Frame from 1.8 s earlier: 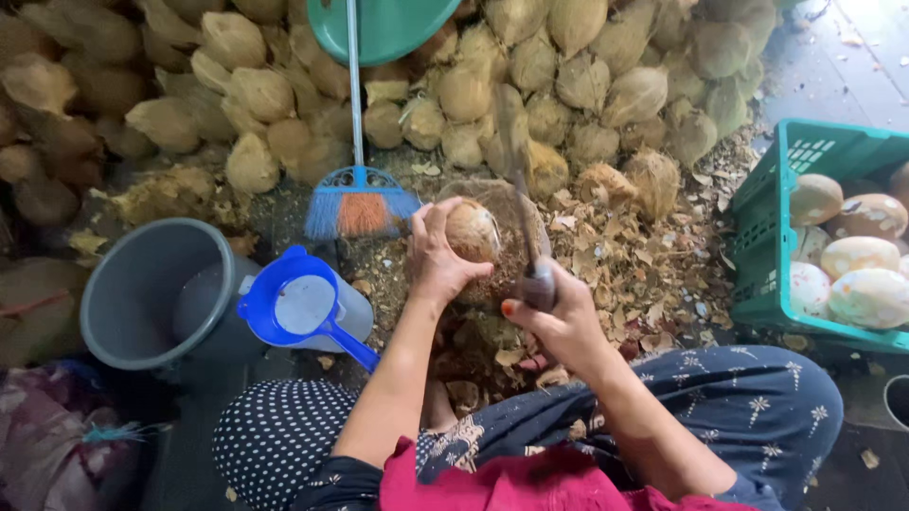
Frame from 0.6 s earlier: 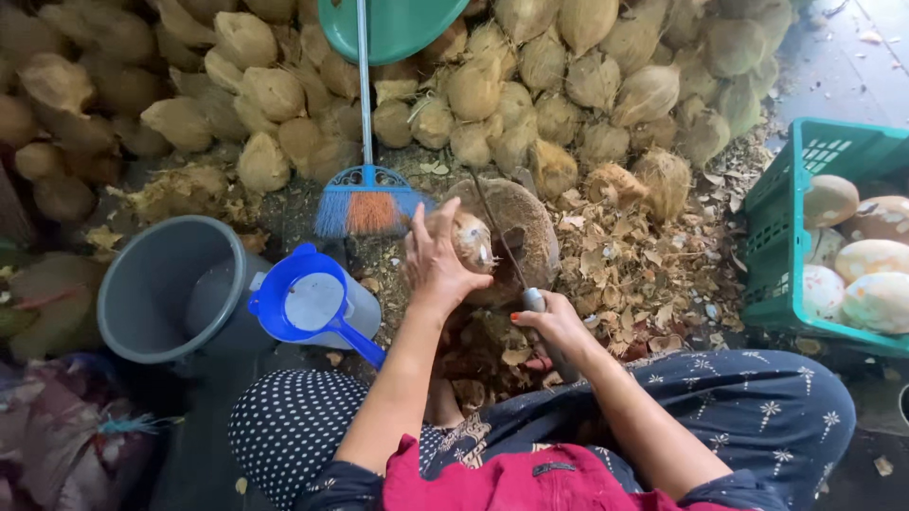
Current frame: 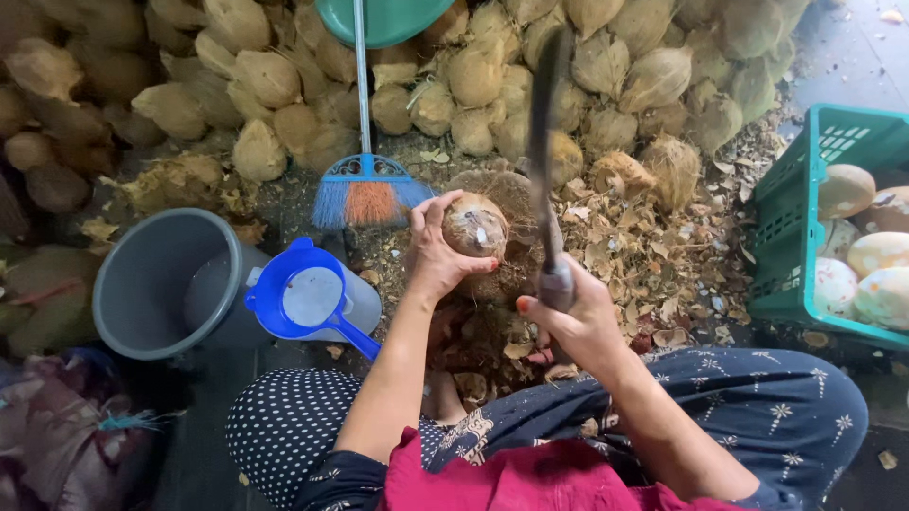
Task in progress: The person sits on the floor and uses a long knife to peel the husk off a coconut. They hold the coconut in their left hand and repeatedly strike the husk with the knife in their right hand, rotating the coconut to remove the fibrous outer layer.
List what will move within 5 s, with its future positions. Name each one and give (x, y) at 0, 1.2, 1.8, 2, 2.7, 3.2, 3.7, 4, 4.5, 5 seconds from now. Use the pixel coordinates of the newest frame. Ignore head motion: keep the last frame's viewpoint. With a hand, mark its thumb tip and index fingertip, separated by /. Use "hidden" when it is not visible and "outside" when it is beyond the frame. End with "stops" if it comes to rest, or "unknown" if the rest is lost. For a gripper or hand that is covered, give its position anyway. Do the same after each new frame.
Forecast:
long curved knife: (547, 199) (519, 253) (516, 213) (509, 221) (520, 213) (485, 211) (506, 235) (502, 224) (521, 239) (527, 250)
left hand: (495, 269)/(458, 195) (494, 264)/(453, 194) (502, 257)/(472, 180) (502, 262)/(481, 182) (498, 261)/(477, 183) (499, 262)/(472, 188) (498, 264)/(475, 188) (499, 261)/(474, 187) (496, 265)/(471, 187) (512, 269)/(466, 187)
right hand: (519, 306)/(533, 293) (509, 315)/(517, 317) (514, 305)/(525, 294) (509, 289)/(524, 283) (516, 302)/(527, 294) (500, 307)/(511, 296) (505, 314)/(511, 300) (504, 303)/(508, 296) (508, 297)/(518, 296) (517, 316)/(526, 307)

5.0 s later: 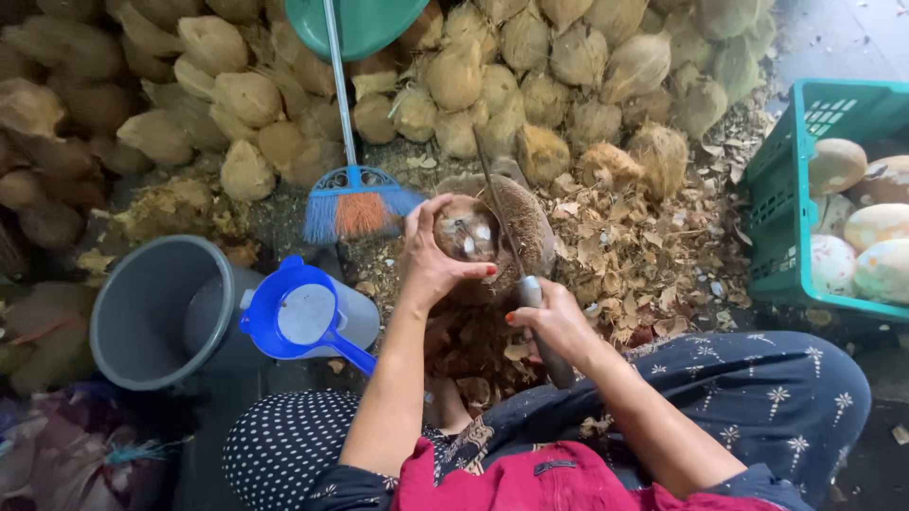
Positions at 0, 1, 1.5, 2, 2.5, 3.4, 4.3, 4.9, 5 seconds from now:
long curved knife: (514, 253) (513, 226) (487, 230) (503, 247) (527, 232) (529, 248) (509, 248) stops
right hand: (509, 320)/(518, 310) (508, 314)/(519, 304) (499, 323)/(505, 313) (504, 314)/(516, 306) (515, 294)/(523, 289) (503, 290)/(517, 287) (518, 321)/(525, 316) (510, 303)/(519, 299) (510, 304)/(521, 300)

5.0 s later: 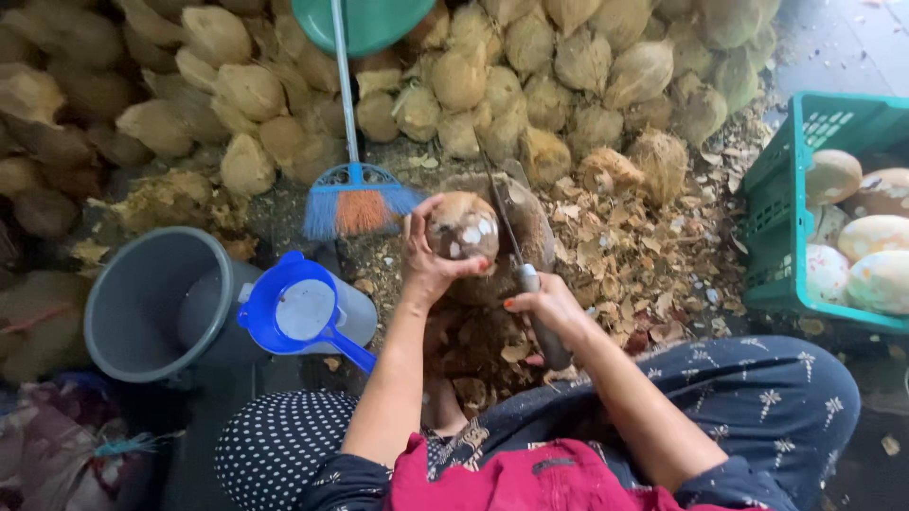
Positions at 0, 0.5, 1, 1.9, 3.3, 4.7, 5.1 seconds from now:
long curved knife: (513, 244) (529, 201) (526, 202) (515, 250) (508, 249) (522, 247) (514, 229)
left hand: (489, 262)/(441, 195) (494, 260)/(452, 191) (492, 259)/(450, 191) (492, 260)/(447, 191) (483, 258)/(437, 188) (491, 272)/(472, 192) (503, 269)/(461, 187)

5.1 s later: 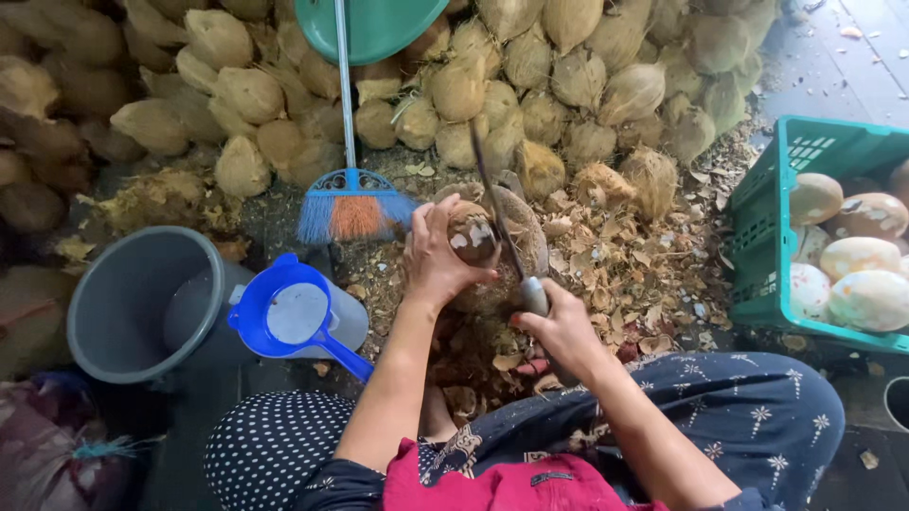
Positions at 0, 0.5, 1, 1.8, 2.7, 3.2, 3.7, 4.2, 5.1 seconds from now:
partly peeled brown coconut: (469, 236) (470, 236) (468, 237) (463, 238) (465, 232) (457, 238) (451, 255) stops
long curved knife: (508, 238) (498, 237) (510, 238) (508, 260) (501, 237) (514, 258) (497, 257) (474, 245) (466, 247)
left hand: (497, 278)/(458, 196) (488, 280)/(466, 201) (492, 281)/(464, 203) (493, 280)/(451, 202) (491, 269)/(458, 197) (484, 277)/(444, 203) (483, 298)/(435, 224) (490, 285)/(435, 218) (487, 285)/(434, 229)
right hand: (516, 320)/(523, 298) (498, 320)/(507, 309) (509, 316)/(514, 304) (509, 331)/(517, 321) (492, 297)/(506, 294) (512, 315)/(521, 314) (501, 321)/(506, 314) (497, 323)/(499, 311) (491, 338)/(507, 323)

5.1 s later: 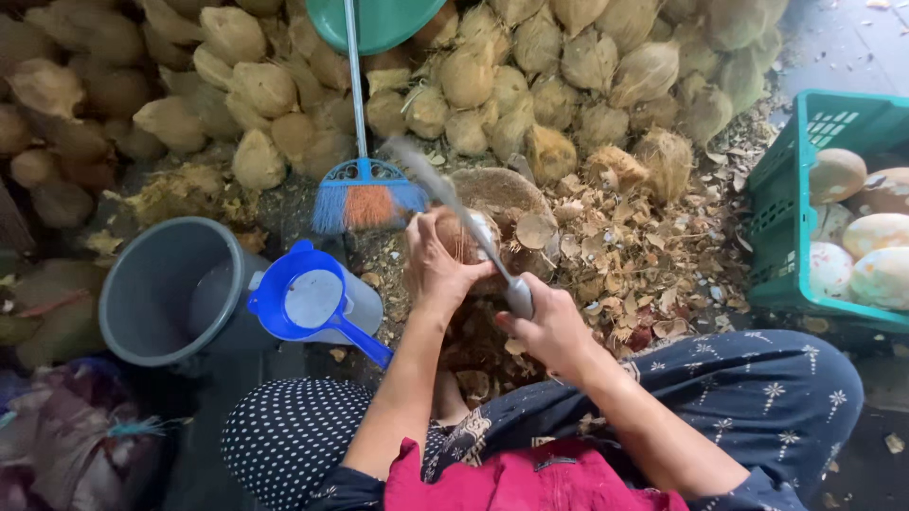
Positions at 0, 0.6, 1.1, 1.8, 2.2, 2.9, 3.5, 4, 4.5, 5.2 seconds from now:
long curved knife: (476, 231) (473, 239) (468, 232) (498, 241) (523, 248) (508, 259) (492, 237) (507, 209) (523, 269) (539, 231)
left hand: (496, 268)/(444, 214) (486, 270)/(456, 230) (476, 265)/(448, 228) (488, 267)/(448, 203) (476, 270)/(419, 201) (491, 279)/(437, 203) (485, 275)/(450, 203) (487, 286)/(454, 210) (484, 258)/(420, 214) (464, 299)/(427, 206)
right hand: (501, 321)/(517, 306) (494, 313)/(513, 296) (496, 314)/(518, 302) (504, 298)/(521, 293) (522, 307)/(530, 298) (505, 313)/(516, 303) (513, 316)/(511, 300) (510, 320)/(526, 304) (503, 314)/(514, 301) (531, 292)/(536, 278)

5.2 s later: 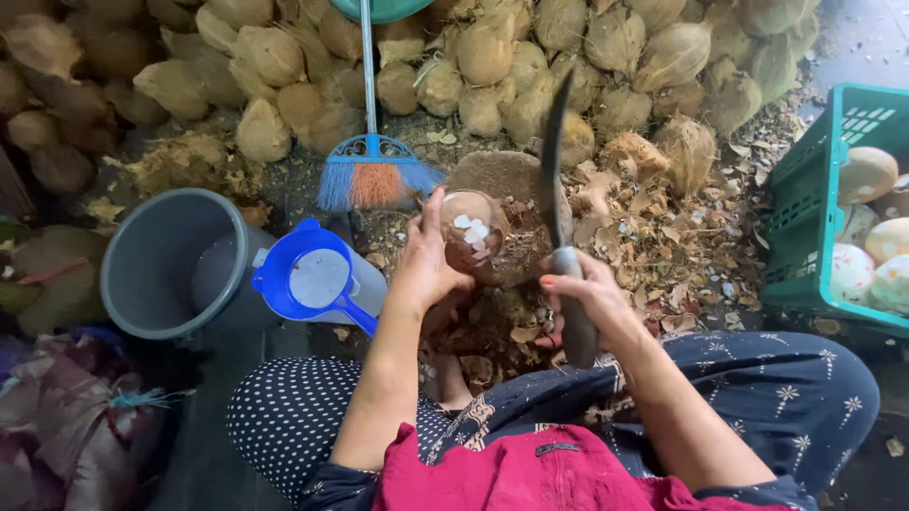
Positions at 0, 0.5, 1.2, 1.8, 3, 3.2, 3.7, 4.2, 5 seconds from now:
partly peeled brown coconut: (470, 229) (477, 221) (477, 209) (476, 226) (478, 222) (480, 217) (486, 212) (479, 218) (477, 209)
long curved knife: (555, 220) (496, 208) (500, 193) (520, 240) (501, 199) (504, 219) (481, 219) (532, 213) (528, 204)
left hand: (474, 287)/(440, 188) (491, 263)/(460, 188) (490, 253)/(470, 178) (509, 268)/(454, 194) (502, 263)/(463, 186) (500, 259)/(465, 184) (505, 258)/(484, 239) (500, 258)/(461, 183) (502, 247)/(465, 174)
right hand: (543, 282)/(548, 268) (514, 301)/(526, 269) (508, 283)/(521, 267) (515, 307)/(523, 292) (517, 303)/(526, 289) (516, 303)/(519, 290) (507, 303)/(521, 288) (518, 310)/(531, 297) (511, 286)/(526, 276)

